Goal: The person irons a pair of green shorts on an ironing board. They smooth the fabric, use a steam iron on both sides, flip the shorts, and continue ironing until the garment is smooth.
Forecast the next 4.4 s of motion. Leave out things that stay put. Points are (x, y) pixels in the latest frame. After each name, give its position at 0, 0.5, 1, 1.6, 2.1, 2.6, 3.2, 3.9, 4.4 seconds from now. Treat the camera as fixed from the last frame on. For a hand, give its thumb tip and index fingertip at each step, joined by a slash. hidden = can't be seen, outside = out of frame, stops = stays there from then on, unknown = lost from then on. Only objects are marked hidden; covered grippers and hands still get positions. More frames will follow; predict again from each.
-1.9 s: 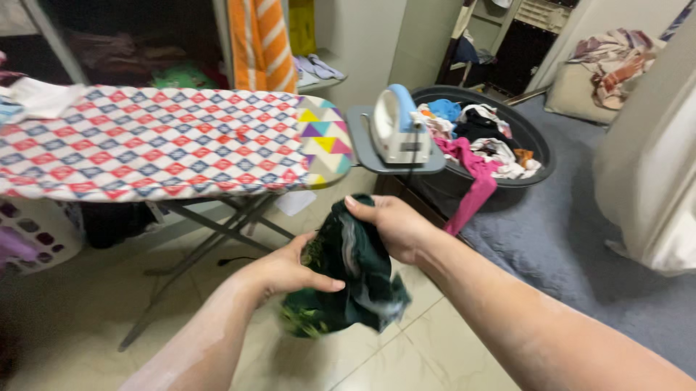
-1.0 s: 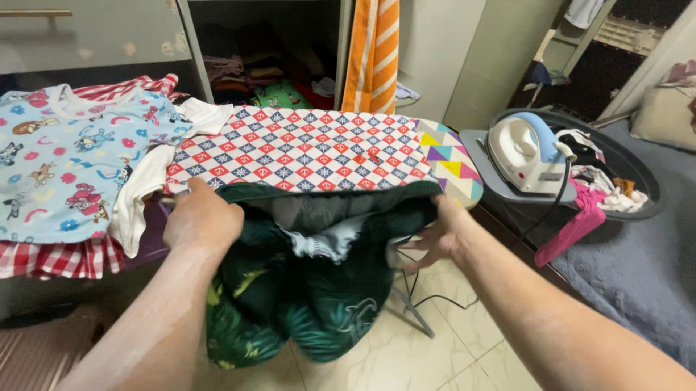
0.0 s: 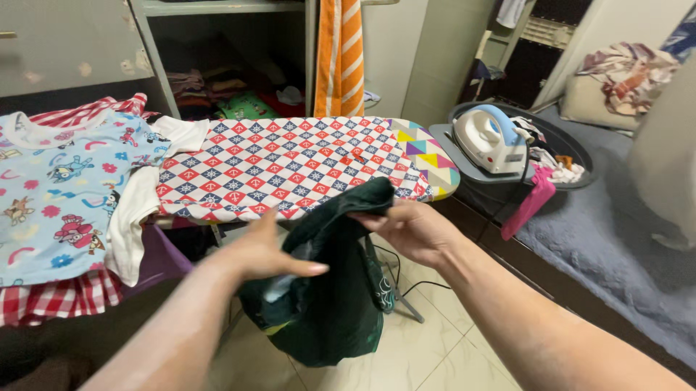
green leaf-print shorts: (326, 285) (316, 269) (382, 209) (348, 172) (325, 173) (315, 169) (315, 177) (338, 179) (324, 175)
left hand: (315, 271)/(277, 206) (319, 183)/(331, 164) (296, 123)/(315, 129) (310, 174)/(282, 155) (235, 193)/(234, 195) (246, 182)/(234, 179) (270, 142)/(266, 150) (277, 145)/(271, 147) (254, 128)/(241, 127)
right hand: (384, 221)/(358, 204) (349, 289)/(340, 258) (467, 141)/(455, 140) (340, 181)/(344, 162) (347, 173)/(350, 167) (298, 223)/(296, 208) (353, 164)/(349, 157) (382, 150)/(391, 147) (359, 114)/(365, 94)

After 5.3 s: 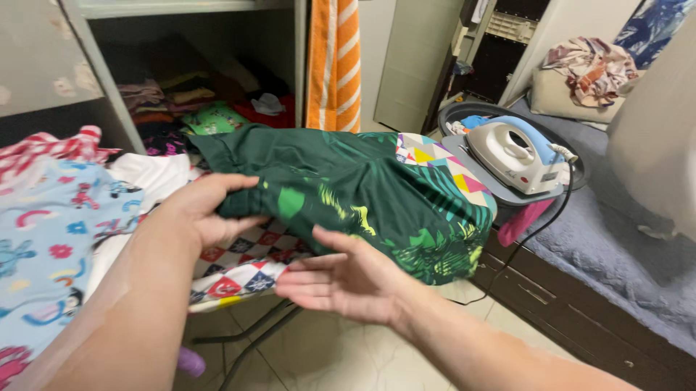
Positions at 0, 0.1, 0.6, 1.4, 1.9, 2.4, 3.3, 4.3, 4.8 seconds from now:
green leaf-print shorts: (337, 190) (344, 197) (326, 177) (325, 183) (323, 197) (335, 190) (337, 194) (334, 194) (346, 190)
left hand: (253, 180)/(258, 182) (248, 171)/(259, 173) (219, 195)/(225, 192) (217, 216)/(224, 222) (209, 237)/(198, 247) (374, 219)/(367, 204) (434, 258)/(427, 217) (434, 260)/(429, 214) (478, 220)/(475, 199)
right hand: (322, 229)/(298, 263) (344, 213)/(303, 238) (451, 182)/(429, 175) (448, 186)/(438, 186) (466, 200)/(455, 202) (451, 219)/(449, 217) (455, 257)/(446, 249) (458, 236)/(469, 245) (492, 214)/(486, 217)

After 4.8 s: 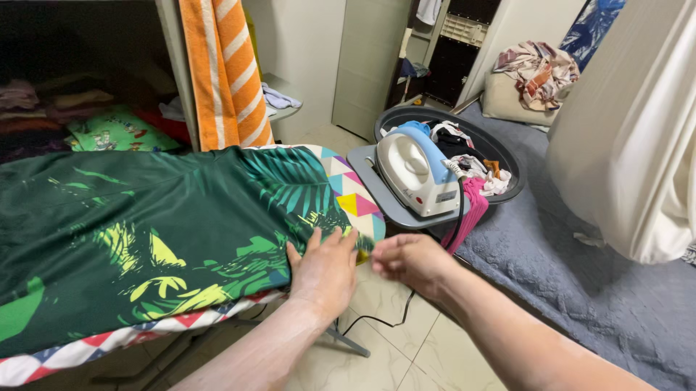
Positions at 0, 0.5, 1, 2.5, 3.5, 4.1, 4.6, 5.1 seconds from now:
green leaf-print shorts: (158, 234) (173, 229) (166, 231) (143, 217) (151, 219) (161, 221) (171, 218) (157, 226)
white and blue iron: (418, 171) (413, 164) (419, 179) (206, 240) (218, 271) (273, 263) (273, 263) (264, 263)
left hand: (352, 258)/(354, 232) (385, 246)/(378, 230) (302, 229)/(288, 207) (16, 268)/(7, 270) (103, 239)/(109, 243) (96, 236)/(119, 245) (104, 240)/(115, 251) (22, 289)/outside
right hand: (377, 249)/(375, 250) (401, 178)/(402, 165) (422, 174)/(438, 159) (148, 230)/(205, 208) (148, 263)/(217, 229) (349, 220)/(363, 225) (371, 209)/(373, 191) (188, 260)/(220, 243)

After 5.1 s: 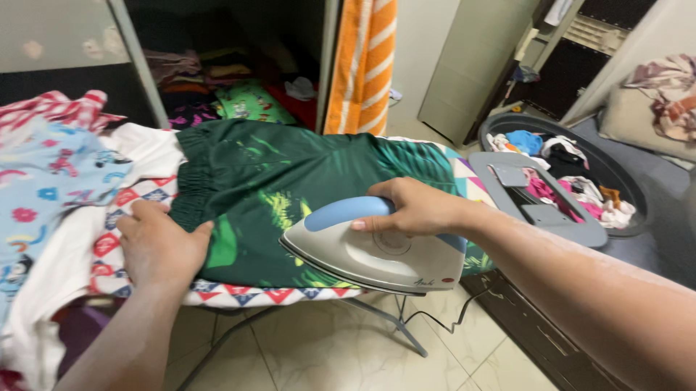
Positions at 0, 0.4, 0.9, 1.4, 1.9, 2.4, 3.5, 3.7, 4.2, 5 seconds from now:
green leaf-print shorts: (304, 195) (308, 184) (287, 199) (301, 195) (301, 195) (301, 195) (301, 195) (301, 195) (306, 201) (302, 190)
white and blue iron: (378, 245) (305, 246) (376, 236) (322, 245) (410, 241) (458, 236) (485, 259) (481, 242) (414, 231) (368, 240)
left hand: (207, 226)/(159, 212) (200, 233)/(172, 247) (203, 238)/(159, 232) (229, 168)/(224, 173) (254, 194)/(243, 198) (390, 203)/(378, 190) (401, 222)/(381, 192) (397, 221)/(375, 190) (216, 213)/(163, 195) (208, 217)/(188, 233)
right hand: (354, 231)/(364, 221) (243, 235)/(277, 217) (323, 209)/(358, 200) (252, 216)/(303, 205) (372, 198)/(411, 198) (452, 199)/(462, 178) (481, 214)/(484, 186) (488, 226)/(487, 179) (425, 225)/(383, 190) (366, 237)/(316, 205)

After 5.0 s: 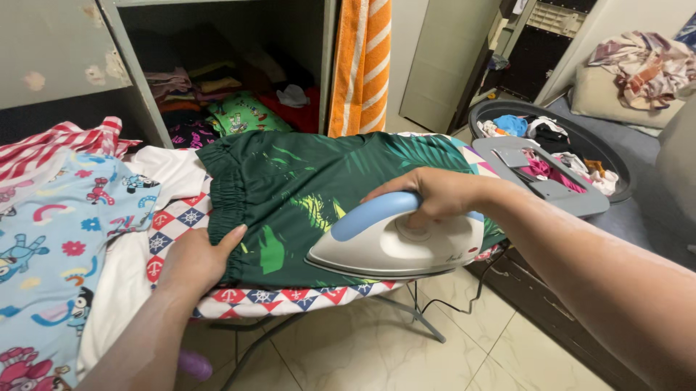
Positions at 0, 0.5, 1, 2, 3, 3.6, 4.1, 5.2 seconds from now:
green leaf-print shorts: (326, 195) (333, 188) (324, 211) (324, 211) (321, 209) (317, 207) (333, 210) (326, 210)
white and blue iron: (399, 237) (350, 241) (419, 220) (466, 182) (399, 197) (373, 188) (348, 206) (446, 200)
left hand: (244, 231)/(222, 250) (237, 231)/(216, 250) (249, 222)/(224, 200) (342, 212)/(323, 193) (230, 219)/(198, 232) (225, 207)/(224, 219) (246, 206)/(216, 220) (380, 204)/(364, 181)
right hand: (416, 232)/(361, 207) (359, 225)/(324, 196) (420, 205)/(403, 174) (444, 146)/(450, 133) (380, 180)/(396, 179) (342, 157)/(372, 153) (314, 185)/(342, 181) (437, 167)/(434, 138)

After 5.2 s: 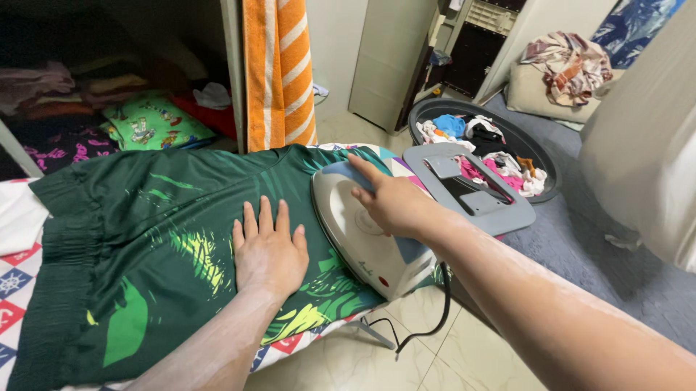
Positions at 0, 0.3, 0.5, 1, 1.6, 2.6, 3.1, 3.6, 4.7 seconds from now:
green leaf-print shorts: (217, 250) (217, 250) (217, 250) (217, 250) (217, 250) (217, 250) (217, 250) (217, 250) (231, 242)
white and blue iron: (370, 228) (370, 191) (376, 208) (384, 197) (383, 233) (287, 288) (410, 251) (399, 210) (333, 281)
left hand: (299, 232)/(280, 204) (303, 232)/(283, 201) (303, 233)/(283, 203) (304, 233)/(283, 202) (291, 249)/(270, 214) (192, 223)/(186, 239) (312, 243)/(301, 213) (323, 243)/(297, 208) (100, 318)/(15, 307)
right hand: (356, 191)/(355, 155) (358, 155)/(360, 125) (361, 170)/(364, 139) (379, 161)/(384, 133) (392, 226)/(373, 183) (303, 276)/(259, 235) (398, 222)/(413, 194) (391, 180)/(405, 164) (354, 271)/(345, 259)

